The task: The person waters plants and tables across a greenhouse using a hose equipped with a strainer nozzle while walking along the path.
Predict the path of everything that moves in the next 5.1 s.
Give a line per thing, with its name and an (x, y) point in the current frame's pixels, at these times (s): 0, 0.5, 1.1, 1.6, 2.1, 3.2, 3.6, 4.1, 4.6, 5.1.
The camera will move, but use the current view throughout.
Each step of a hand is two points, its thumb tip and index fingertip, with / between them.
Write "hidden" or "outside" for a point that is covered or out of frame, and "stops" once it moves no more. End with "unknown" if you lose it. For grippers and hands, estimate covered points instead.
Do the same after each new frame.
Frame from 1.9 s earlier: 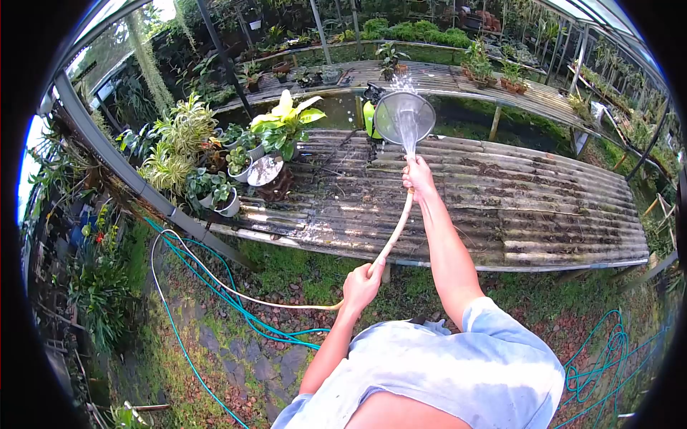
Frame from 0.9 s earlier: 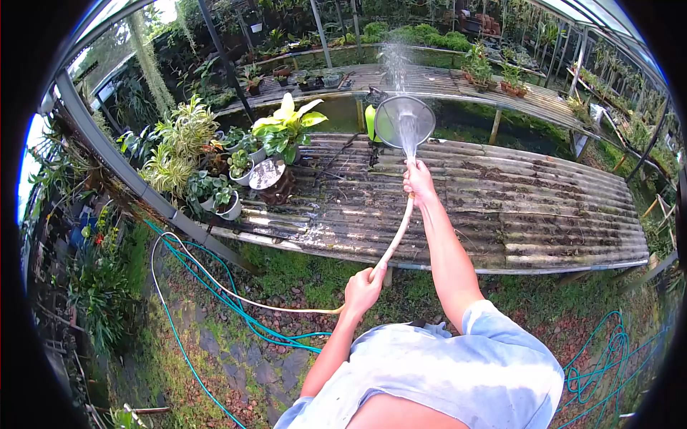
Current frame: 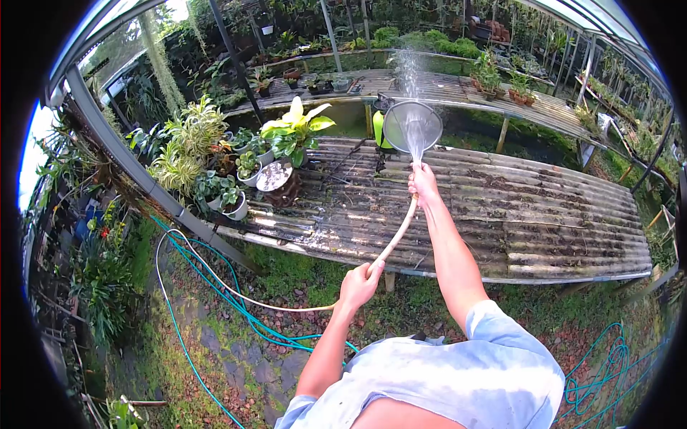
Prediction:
beige garden hose: (399, 235) (407, 233) (413, 248) (382, 282) (388, 231) (389, 167) (373, 147) (370, 139) stops
round metal mesh strainer: (413, 127) (420, 125) (430, 140) (400, 157) (401, 121) (403, 94) (391, 80) (385, 75) stops
left hand: (382, 264)/(371, 279) (390, 263)/(378, 278) (393, 278)/(380, 293) (355, 320)/(346, 330) (365, 261)/(359, 269) (374, 180)/(366, 197) (355, 160)/(347, 176) (351, 152)/(344, 168) stops
right hand: (414, 163)/(413, 166) (421, 161)/(419, 163) (430, 178)/(429, 180) (402, 202)/(401, 203) (405, 154)/(404, 154) (404, 117)/(404, 119) (390, 103)/(390, 103) (386, 97)/(386, 98) stops

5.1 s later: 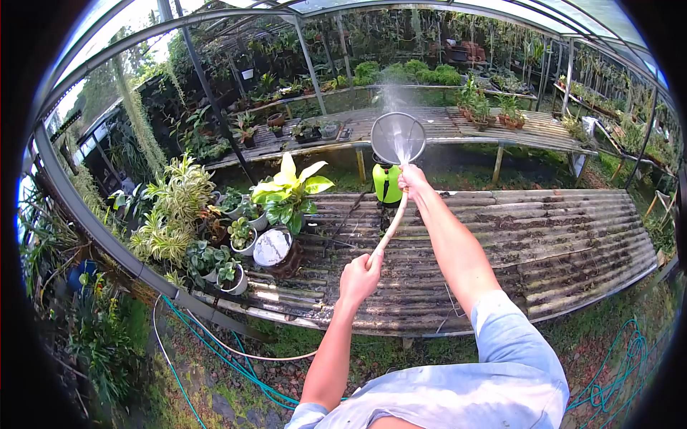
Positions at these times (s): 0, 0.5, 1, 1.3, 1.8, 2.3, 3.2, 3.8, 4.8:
beige garden hose: (394, 225) (396, 228) (397, 235) (399, 237) (412, 248) (475, 299) (511, 365) outside (586, 338)
round metal mesh strainer: (398, 138) (398, 143) (399, 146) (399, 150) (422, 159) (506, 196) (544, 270) (504, 328) (621, 231)
left hand: (381, 253)/(370, 273) (381, 257)/(372, 276) (380, 262)/(371, 281) (381, 265)/(373, 284) (392, 277)/(380, 294) (457, 325)/(441, 337) (497, 393)/(478, 407) outside (537, 399)/(523, 408)
right hand: (399, 167)/(400, 167) (401, 171)/(402, 173) (403, 176)/(405, 177) (405, 180)/(407, 181) (423, 190)/(425, 191) (499, 233)/(499, 234) (533, 302)/(531, 305) (497, 363)/(496, 363) (615, 257)/(614, 258)

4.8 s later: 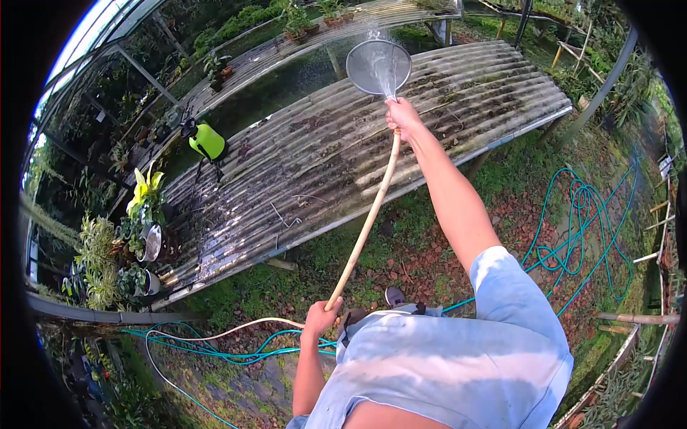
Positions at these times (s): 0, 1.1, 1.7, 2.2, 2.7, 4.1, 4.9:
beige garden hose: (371, 216) (349, 157) (373, 123) (372, 125) (360, 123) (374, 106) (373, 111)
round metal mesh strainer: (379, 68) (329, 57) (348, 40) (350, 44) (334, 45) (351, 36) (348, 36)
left hand: (340, 300)/(335, 312) (336, 212)/(335, 231) (365, 173)/(363, 194) (363, 167)/(361, 189) (356, 163)/(356, 186) (370, 138)/(369, 161) (366, 146)/(366, 168)
right hand: (386, 101)/(387, 103) (341, 82)/(343, 83) (359, 64)/(359, 65) (360, 67)/(361, 68) (346, 68)/(346, 69) (361, 59)/(361, 60) (360, 60)/(360, 63)

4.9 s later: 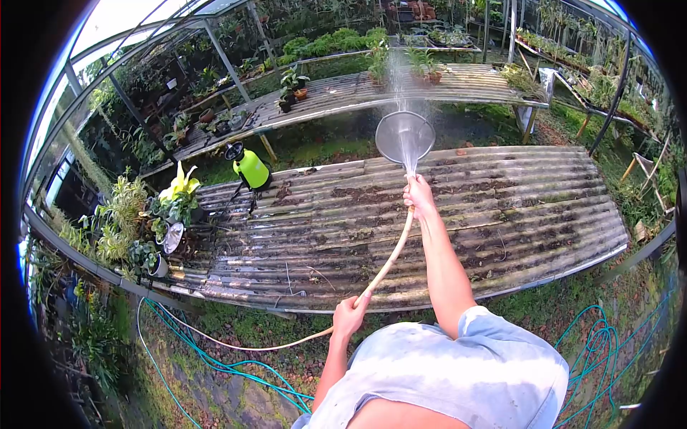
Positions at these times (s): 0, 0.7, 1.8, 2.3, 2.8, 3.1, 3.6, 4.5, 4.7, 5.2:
beige garden hose: (395, 253) (389, 231) (403, 194) (403, 200) (405, 203) (411, 200) (421, 200) (427, 203) stops
round metal mesh strainer: (405, 137) (399, 117) (403, 99) (401, 103) (402, 106) (411, 107) (433, 109) stops
left hand: (368, 294)/(361, 312) (369, 270)/(363, 290) (392, 224)/(382, 250) (392, 231)/(382, 254) (392, 235)/(383, 258) (396, 232)/(385, 257) (409, 229)/(398, 251) stops
right hand: (408, 175)/(407, 178) (401, 150)/(401, 151) (406, 129)/(408, 130) (405, 132)/(407, 134) (406, 136)/(408, 137) (413, 137)/(415, 138) (432, 138)/(432, 139) stops

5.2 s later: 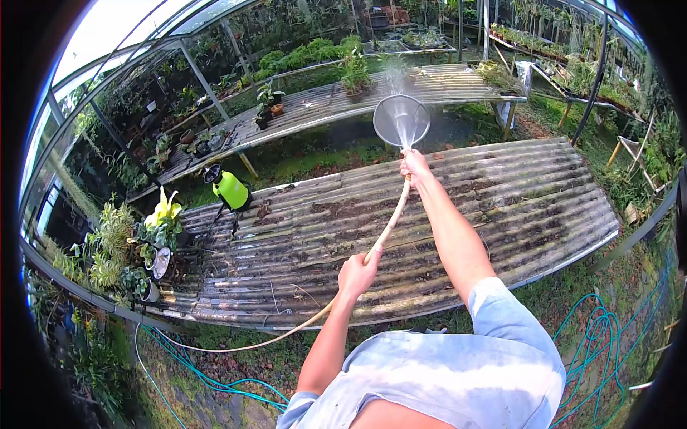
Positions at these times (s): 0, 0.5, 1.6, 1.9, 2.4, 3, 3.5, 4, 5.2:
round metal mesh strainer: (401, 120) (396, 120) (411, 125) (416, 127) (412, 127) (406, 119) stops
right hand: (403, 151)/(403, 152) (398, 151)/(399, 153) (410, 154)/(412, 156) (415, 157)/(416, 158) (413, 157)/(414, 159) (407, 152)/(410, 153) (408, 153)/(409, 155) (415, 153)/(417, 155) (407, 152)/(410, 154)

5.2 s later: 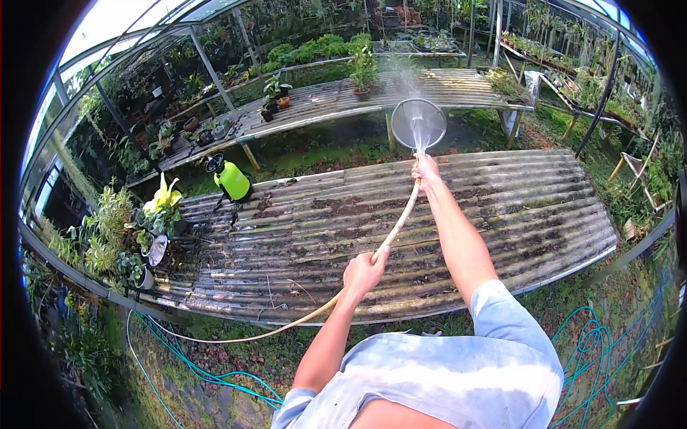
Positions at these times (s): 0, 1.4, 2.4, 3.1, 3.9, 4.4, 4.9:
beige garden hose: (403, 220) (415, 212) (410, 209) (404, 209) (404, 209) (391, 214) (370, 227)
round metal mesh strainer: (419, 124) (428, 121) (421, 117) (415, 117) (419, 117) (390, 120) (369, 128)
left hand: (388, 250)/(379, 269) (403, 236)/(391, 259) (398, 238)/(386, 260) (391, 238)/(380, 261) (392, 235)/(382, 256) (378, 247)/(370, 269) (356, 261)/(351, 283)
right hand: (415, 154)/(418, 156) (426, 149)/(427, 151) (419, 147)/(422, 149) (413, 147)/(415, 148) (416, 145)/(418, 147) (393, 151)/(395, 153) (373, 158)/(375, 159)

